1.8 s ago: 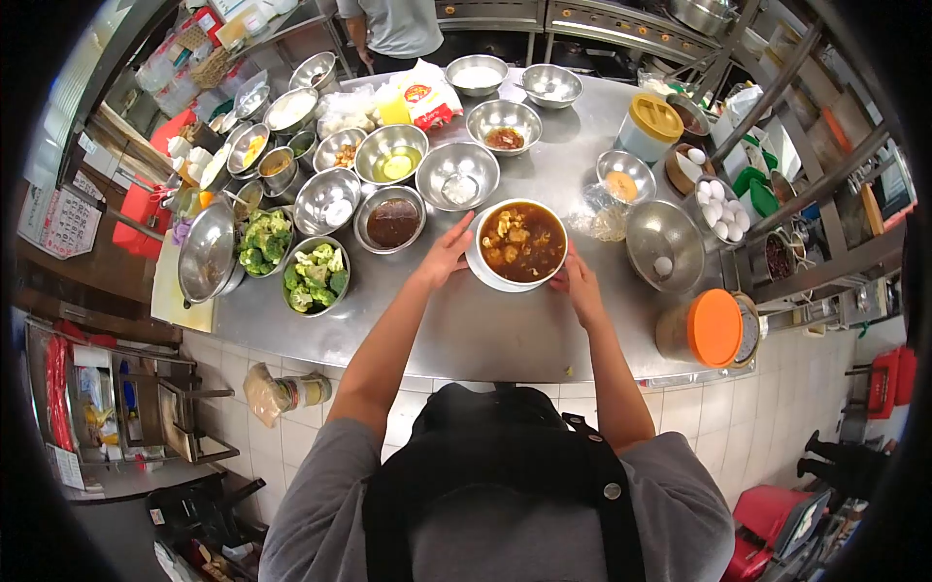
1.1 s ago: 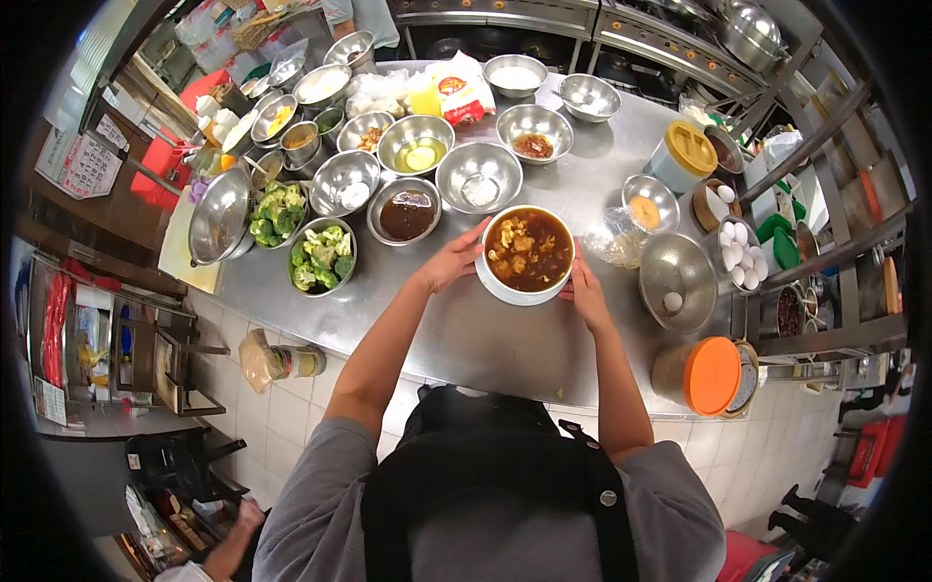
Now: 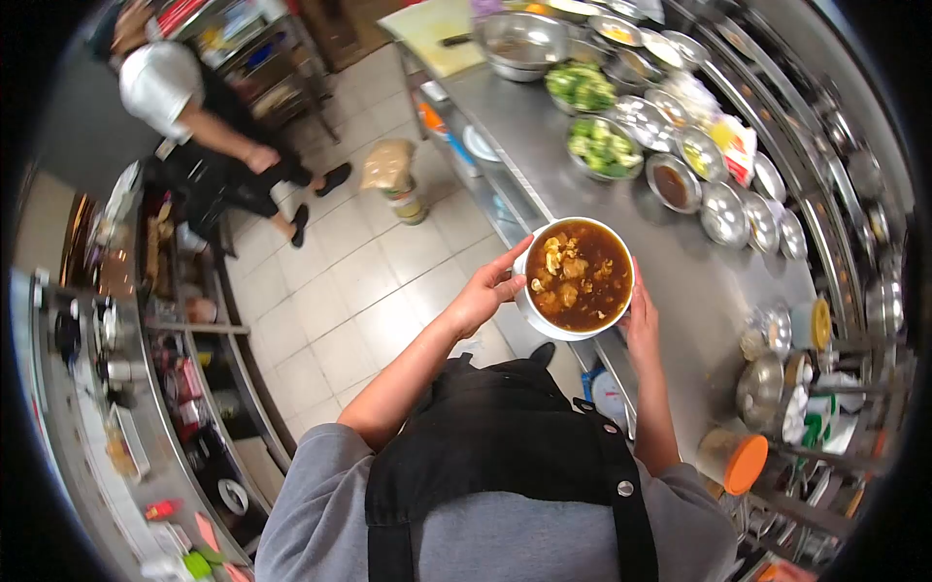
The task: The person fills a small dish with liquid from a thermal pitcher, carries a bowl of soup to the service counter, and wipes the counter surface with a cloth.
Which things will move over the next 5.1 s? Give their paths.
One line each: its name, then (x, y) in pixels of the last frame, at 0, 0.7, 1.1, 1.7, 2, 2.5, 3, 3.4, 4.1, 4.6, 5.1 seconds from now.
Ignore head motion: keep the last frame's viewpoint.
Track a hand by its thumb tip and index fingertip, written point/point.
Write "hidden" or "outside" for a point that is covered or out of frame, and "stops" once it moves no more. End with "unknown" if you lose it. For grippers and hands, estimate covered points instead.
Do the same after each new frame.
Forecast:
white bowl of soup on a saucer: (578, 276) (252, 275) (168, 309) (134, 381) (136, 397) (142, 403) stops
pink wiping cloth: (207, 531) (207, 531) (207, 531) (207, 531) (207, 531) (207, 531) (183, 498) (160, 445) (155, 441) (151, 421) (125, 356)
steel thermal pitcher with black lid: (124, 372) (124, 372) (124, 372) (124, 372) (124, 372) (124, 372) (124, 372) (122, 381) (138, 465) stops
left hand: (525, 279)/(528, 241) (224, 309)/(215, 293) (161, 338)/(156, 338) (136, 395)/(134, 405) (138, 405)/(139, 418) (165, 477)/(164, 489) (178, 479)/(179, 481) (155, 428)/(157, 429) (153, 428)/(155, 433) (144, 394)/(141, 393) (124, 376)/(126, 373)
right hand: (641, 286)/(634, 262) (257, 239)/(256, 232) (164, 275)/(164, 278) (123, 361)/(127, 367) (123, 383)/(129, 389) (125, 393)/(131, 398) (106, 338)/(100, 337) (113, 366)/(111, 367) (124, 449)/(121, 447) (140, 376)/(143, 369) (123, 354)/(121, 351)

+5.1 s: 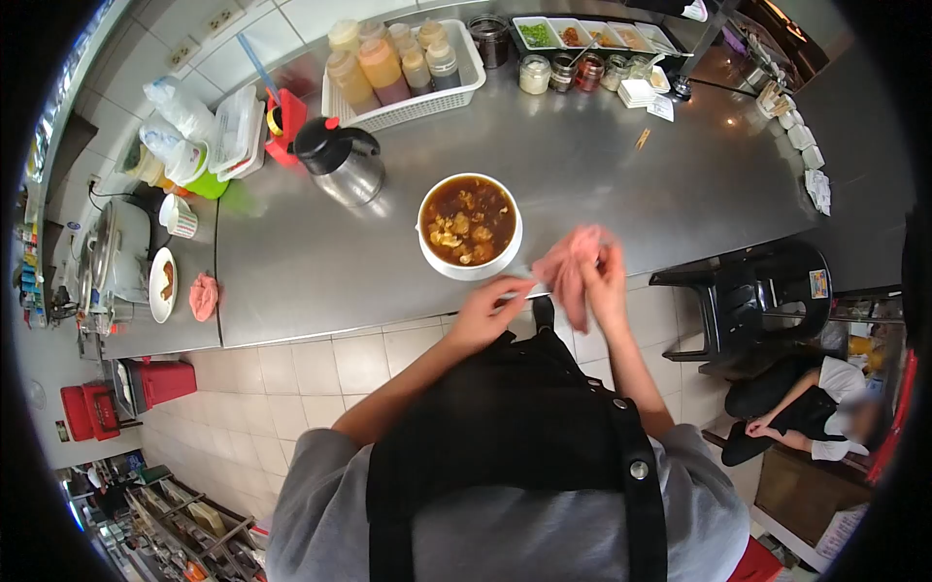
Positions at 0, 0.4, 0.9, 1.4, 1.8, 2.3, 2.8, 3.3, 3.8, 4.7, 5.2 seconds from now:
white bowl of soup on a saucer: (469, 223) (462, 227) (459, 228) (463, 223) (465, 223) (468, 218) (472, 217) (490, 216) (545, 208) (590, 164) (590, 156)
pink wiping cloth: (571, 265) (514, 165) (541, 181) (526, 171) (555, 188) (533, 265) (576, 232) (620, 205) (665, 186) (712, 203) (712, 203)
left hand: (521, 297)/(530, 286) (442, 274)/(435, 272) (440, 270)/(425, 259) (440, 257)/(428, 240) (437, 254)/(426, 235) (439, 247)/(427, 230) (440, 246)/(439, 232) (453, 235)/(454, 215) (506, 217)/(504, 198) (565, 190)/(550, 180) (567, 182)/(553, 171)
right hand: (579, 255)/(589, 235) (502, 167)/(494, 155) (499, 154)/(490, 157) (513, 166)/(498, 170) (554, 193)/(552, 202) (520, 256)/(520, 257) (541, 193)/(537, 190) (594, 189)/(588, 187) (672, 198)/(669, 181) (536, 26)/(533, 29) (544, 25)/(546, 24)

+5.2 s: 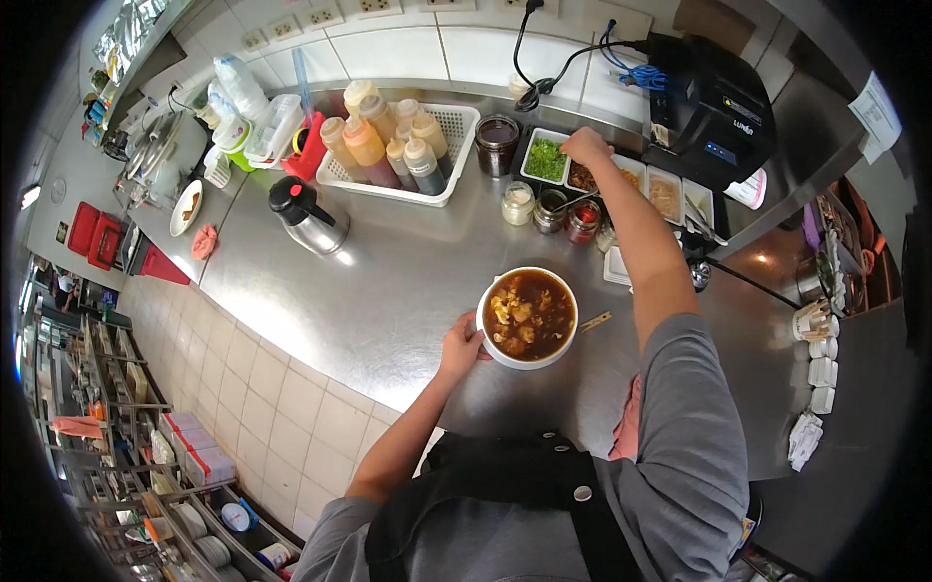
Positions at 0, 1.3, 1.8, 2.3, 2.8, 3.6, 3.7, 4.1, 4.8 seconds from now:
white bowl of soup on a saucer: (527, 316) (527, 313) (528, 313) (546, 323) (671, 340) (765, 271) (764, 262) (769, 256) (769, 256)
white paper order ticket: hidden hidden hidden hidden hidden (816, 27) (816, 27) (816, 27) (838, 70)
left hand: (482, 331)/(479, 313) (488, 334)/(477, 307) (486, 336)/(481, 310) (500, 346)/(494, 319) (626, 356)/(622, 330) (740, 276)/(734, 257) (741, 266)/(736, 248) (739, 262)/(737, 258) (858, 100)/(835, 80)
right hand: (566, 148)/(574, 147) (555, 163)/(553, 160) (576, 298)/(565, 293) (599, 311)/(587, 304) (716, 333)/(701, 325) (790, 273)/(780, 266) (788, 265)/(779, 259) (795, 269)/(786, 260) (704, 404)/(697, 391)

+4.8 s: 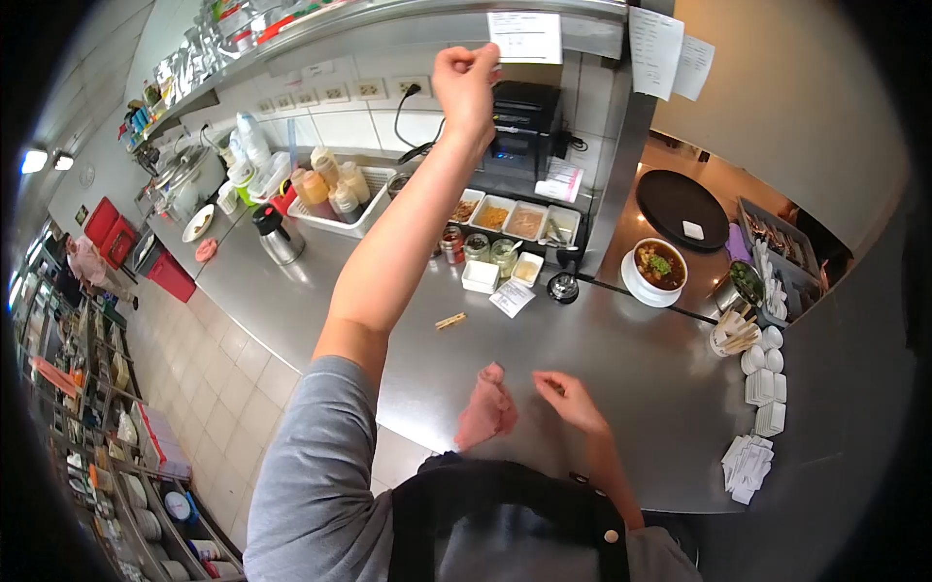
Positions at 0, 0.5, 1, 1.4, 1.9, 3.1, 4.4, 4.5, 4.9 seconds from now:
pink wiping cloth: (486, 407) (486, 407) (486, 407) (486, 407) (486, 407) (486, 407) (486, 407) (486, 407) (502, 419)
white paper order ticket: (524, 38) (433, 354) (430, 374) (428, 372) (427, 371) (427, 370) (466, 358) (500, 369) (744, 434)
wooden clothespin: (450, 320) (450, 320) (450, 339) (443, 381) (437, 380) (441, 379) hidden hidden (477, 352)
left hand: (492, 46)/(472, 51) (426, 372)/(430, 357) (424, 393)/(420, 378) (426, 397)/(420, 377) (427, 397)/(420, 377) (426, 397)/(419, 376) (457, 381)/(454, 359) (486, 384)/(485, 356) (508, 424)/(519, 396)
right hand: (539, 386)/(535, 376) (479, 390)/(478, 382) (452, 344)/(451, 335) (442, 384)/(448, 379) (436, 384)/(442, 378) (437, 387)/(444, 383) (479, 365)/(484, 349) (518, 369)/(523, 349) (740, 439)/(760, 421)

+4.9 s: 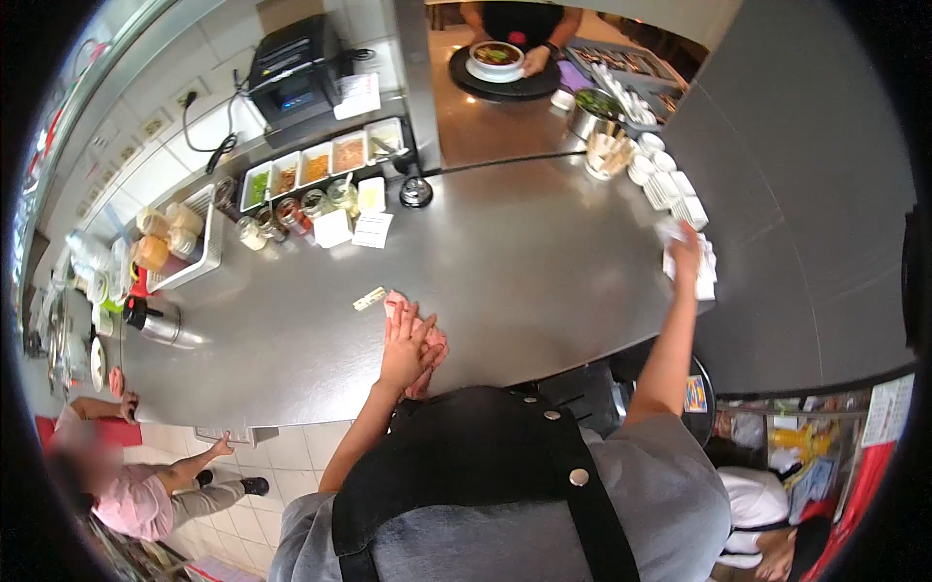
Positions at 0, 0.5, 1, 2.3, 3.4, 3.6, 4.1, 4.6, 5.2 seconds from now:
pink wiping cloth: (431, 346) (429, 339) (402, 339) (540, 236) (528, 247) (528, 247) (529, 250) (536, 245) (358, 325)
white paper order ticket: (671, 237) (707, 253) hidden hidden hidden hidden hidden hidden hidden
white paper order slip: (373, 230) (373, 230) (373, 230) (373, 230) (555, 279) (566, 266) (713, 251) (700, 250) hidden
wooden clothespin: (370, 298) (370, 298) (370, 298) (543, 305) (528, 308) stops
left hand: (439, 348)/(431, 315) (440, 349)/(433, 318) (407, 358)/(403, 328) (538, 255)/(542, 219) (537, 311)/(541, 285) (550, 306)/(553, 271) (533, 311)/(532, 276) (531, 273)/(539, 255) (376, 350)/(367, 332)
right hand: (670, 244)/(680, 220) (712, 250)/(717, 251) (609, 243)/(621, 227) (552, 307)/(553, 298) (649, 237)/(643, 233) (584, 261)/(585, 254) (714, 247)/(723, 249) (700, 254)/(723, 256) (530, 253)/(519, 248)

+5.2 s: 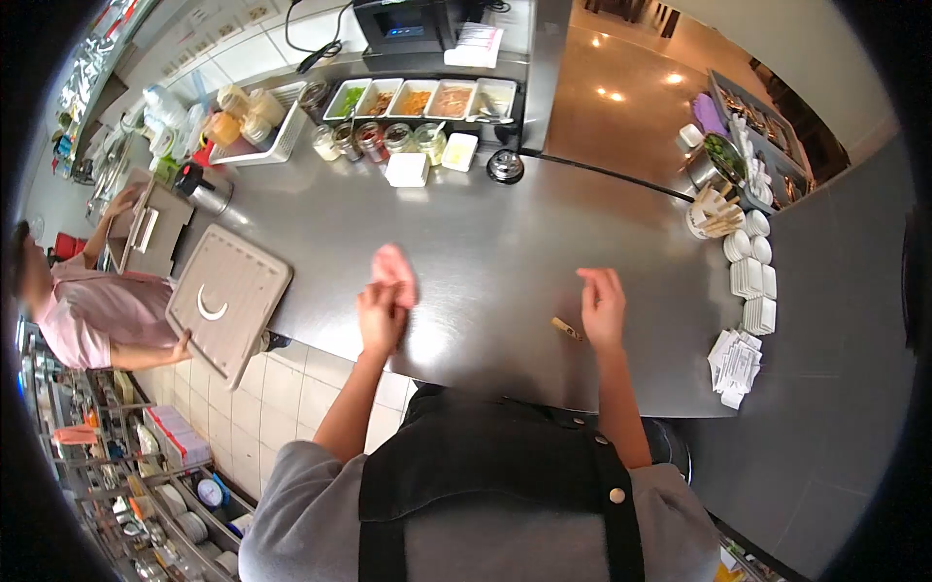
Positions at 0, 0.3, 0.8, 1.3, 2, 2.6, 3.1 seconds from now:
pink wiping cloth: (393, 275) (326, 277) (312, 210) (455, 195) (514, 283) (436, 294) (436, 294)
wooden clothespin: (565, 329) (533, 327) (528, 344) (550, 343) (619, 298) (603, 293) (603, 293)
left hand: (400, 307)/(398, 286) (325, 275)/(311, 263) (321, 223)/(316, 209) (454, 215)/(452, 185) (508, 307)/(519, 286) (366, 355)/(369, 338) (363, 493)/(360, 483)
right hand: (591, 284)/(583, 274) (526, 336)/(527, 321) (527, 354)/(527, 342) (511, 374)/(511, 364) (625, 311)/(628, 299) (457, 420)/(444, 419) (380, 482)/(386, 478)

